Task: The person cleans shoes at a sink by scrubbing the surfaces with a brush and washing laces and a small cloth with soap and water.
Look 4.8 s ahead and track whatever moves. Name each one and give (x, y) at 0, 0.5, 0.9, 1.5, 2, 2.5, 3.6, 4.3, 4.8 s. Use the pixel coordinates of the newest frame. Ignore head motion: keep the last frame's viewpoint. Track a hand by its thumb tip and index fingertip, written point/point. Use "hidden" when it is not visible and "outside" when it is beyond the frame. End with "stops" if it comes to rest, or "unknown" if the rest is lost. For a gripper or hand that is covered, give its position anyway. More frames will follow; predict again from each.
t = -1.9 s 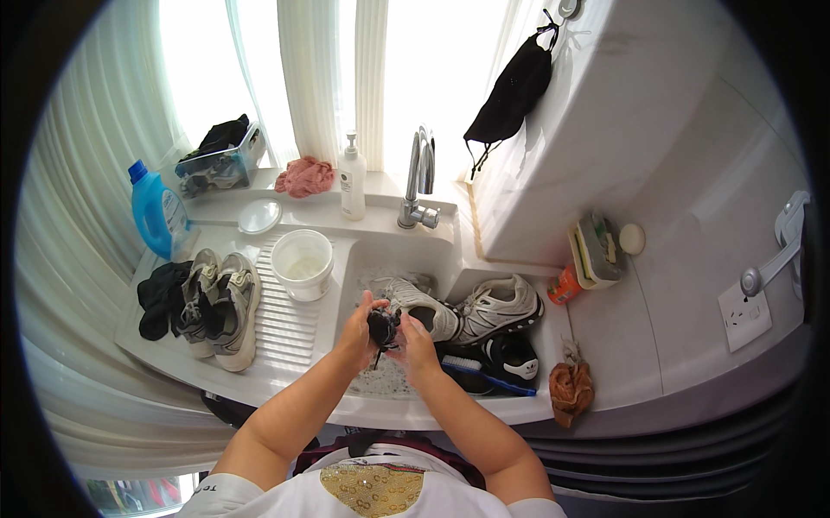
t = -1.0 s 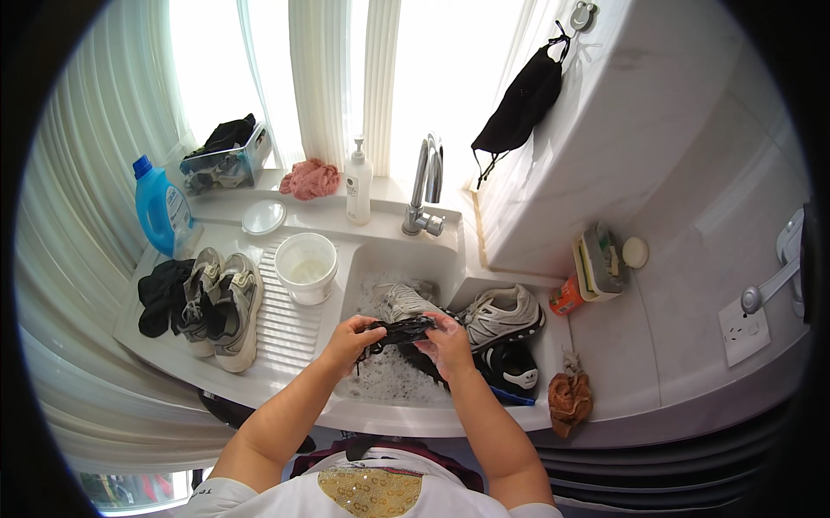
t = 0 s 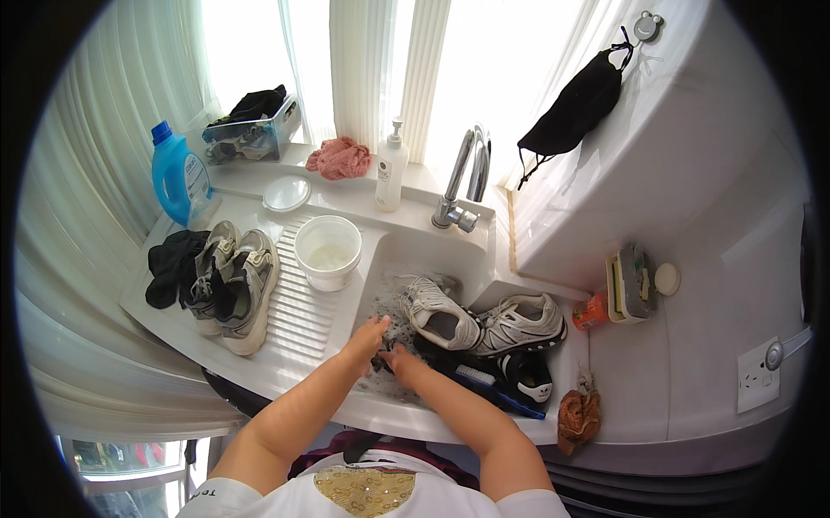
black shoelaces: (383, 356) (385, 376) (376, 349) (390, 374) (409, 338) (421, 337) (407, 340) (412, 340) (417, 342)
left hand: (391, 316)/(377, 319) (371, 332)/(372, 346) (377, 308)/(389, 316) (375, 330)/(384, 341) (402, 319)/(412, 318) (397, 298)/(406, 314) (398, 315)/(403, 315) (414, 320)/(410, 323) (423, 323)/(415, 329)
right hand: (393, 377)/(383, 359) (396, 374)/(390, 368) (388, 357)/(380, 348) (397, 368)/(390, 364) (425, 309)/(417, 309) (446, 318)/(421, 315) (408, 328)/(409, 317) (420, 322)/(413, 320) (428, 317)/(418, 319)

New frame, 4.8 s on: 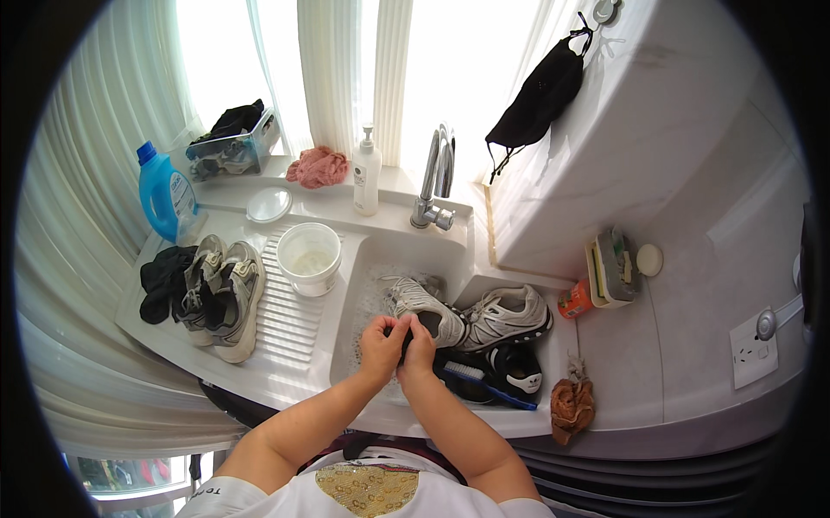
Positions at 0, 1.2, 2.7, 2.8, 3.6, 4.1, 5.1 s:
black shoelaces: (403, 341) (376, 330) (376, 327) (371, 327) (372, 330) (373, 332) (382, 339)
left hand: (407, 321)/(400, 327) (380, 313)/(393, 308) (379, 312)/(392, 305) (382, 315)/(394, 309) (390, 322)/(404, 317) (377, 307)/(396, 304) (367, 301)/(383, 321)
right hand: (412, 315)/(403, 318) (381, 333)/(392, 313) (373, 336)/(385, 314) (375, 333)/(388, 312) (394, 315)/(408, 299) (371, 339)/(385, 314) (392, 324)/(386, 321)

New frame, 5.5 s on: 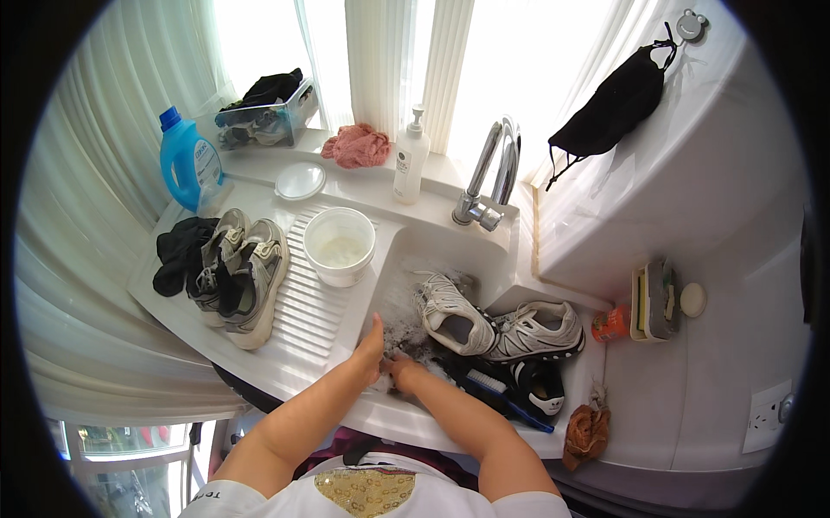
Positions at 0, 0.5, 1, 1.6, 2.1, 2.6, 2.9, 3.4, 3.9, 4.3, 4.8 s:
black shoelaces: (393, 363) (394, 351) (430, 347) (413, 328) (395, 337) (398, 334) (396, 372) (401, 351) (394, 353) (395, 352) (402, 353)
left hand: (378, 310)/(383, 330) (383, 321)/(403, 332) (429, 309)/(432, 320) (403, 325)/(420, 325) (396, 320)/(410, 322) (369, 306)/(389, 314) (376, 323)/(387, 334) (385, 315)/(404, 329) (393, 314)/(408, 332) (377, 322)/(391, 332) (394, 335)/(408, 340)
right hand: (396, 378)/(386, 360) (401, 358)/(394, 347) (443, 327)/(425, 327) (410, 331)/(420, 312) (391, 339)/(401, 322) (390, 341)/(394, 326) (405, 375)/(395, 365) (407, 330)/(404, 331) (405, 335)/(408, 346) (402, 351)/(402, 345) (407, 356)/(398, 344)

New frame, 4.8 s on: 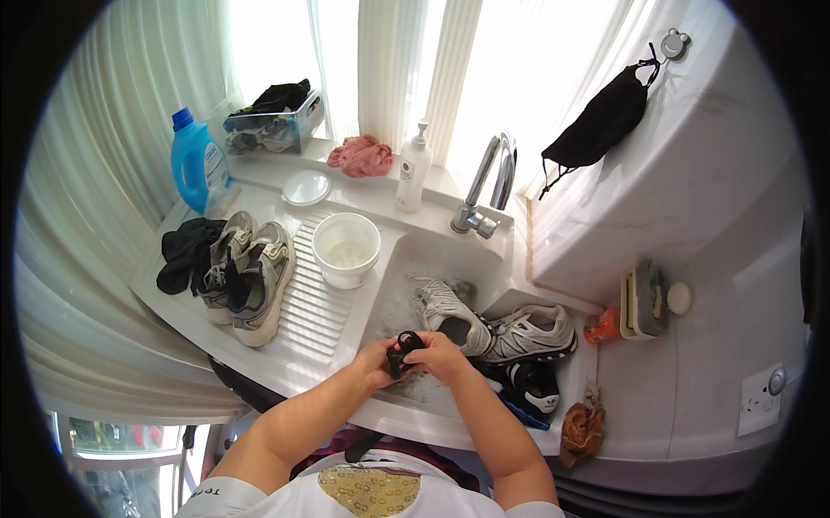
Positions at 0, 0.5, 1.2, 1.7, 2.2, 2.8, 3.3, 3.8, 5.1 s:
black shoelaces: (403, 354) (427, 346) (399, 336) (428, 329) (423, 311) (369, 193) stops
white laced sneaker: (454, 319) (454, 319) (454, 319) (454, 319) (454, 319) (449, 312) (446, 307) (425, 345) (434, 306)
left hand: (396, 336)/(409, 342) (419, 328)/(429, 329) (389, 307)/(420, 317) (401, 304)/(447, 324) (390, 292)/(417, 312) (380, 295)/(398, 315) (405, 315)/(408, 329) (413, 356)/(419, 342) (405, 324)/(407, 305)
right hand: (409, 356)/(400, 345) (438, 323)/(427, 319) (400, 323)/(398, 319) (438, 304)/(434, 320) (438, 277)/(424, 294) (430, 200)/(401, 218) (461, 323)/(468, 308) (442, 353)/(449, 355) (463, 285)/(470, 287)

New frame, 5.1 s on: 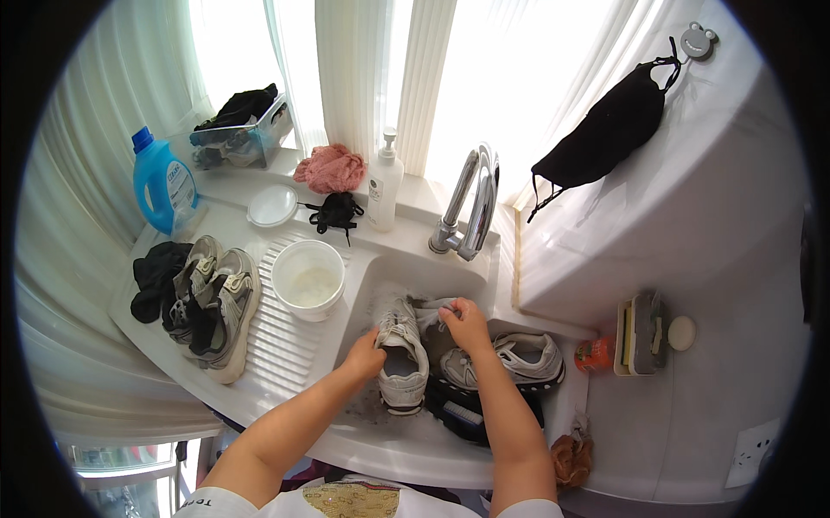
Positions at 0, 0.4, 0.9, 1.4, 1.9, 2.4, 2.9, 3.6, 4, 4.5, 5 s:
white laced sneaker: (401, 354) (447, 360) (429, 370) stops
small light grey cloth: (436, 315) (503, 327) (393, 368) (368, 388) (411, 403) (406, 393) (420, 383) (377, 383) (366, 376) (386, 353) (355, 372)
blue scrub brush: (467, 416) (467, 416) (467, 416) (467, 416) (486, 431) (487, 443) (483, 449) stops
left hand: (380, 352)/(383, 330) (435, 346)/(426, 333) (376, 320)/(402, 334) (385, 367)/(389, 354) (403, 403)/(415, 389) (412, 392)/(420, 369) (372, 363)/(371, 354) (382, 357)/(388, 346) (348, 332)/(366, 331) (341, 343)/(364, 353) (358, 367)/(364, 337)
right hand: (441, 311)/(450, 312) (512, 296)/(515, 304) (412, 373)/(420, 369) (389, 426)/(393, 412) (483, 430)/(486, 424) (449, 421)/(455, 408) (450, 358)/(450, 354) (416, 408)/(415, 393) (387, 353)/(398, 347) (392, 353)/(397, 339) (395, 345)/(391, 331)

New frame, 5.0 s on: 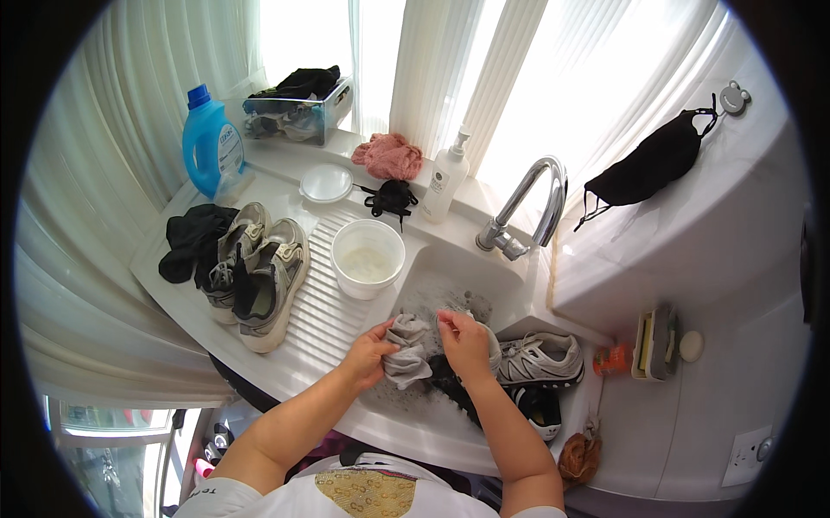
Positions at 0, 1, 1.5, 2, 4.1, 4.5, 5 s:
small light grey cloth: (407, 350) (397, 345) (397, 341) (419, 343) (401, 371) (414, 374) (413, 355)
left hand: (400, 348)/(406, 320) (387, 339)/(392, 310) (375, 323)/(390, 296) (408, 335)/(413, 313) (415, 349)/(425, 355) (414, 346)/(423, 352) (398, 331)/(416, 338)
right hand: (439, 330)/(436, 316) (360, 256)/(362, 255) (401, 315)/(393, 301) (424, 376)/(428, 357) (399, 358)/(405, 357) (432, 362)/(431, 364) (430, 354)/(438, 346)

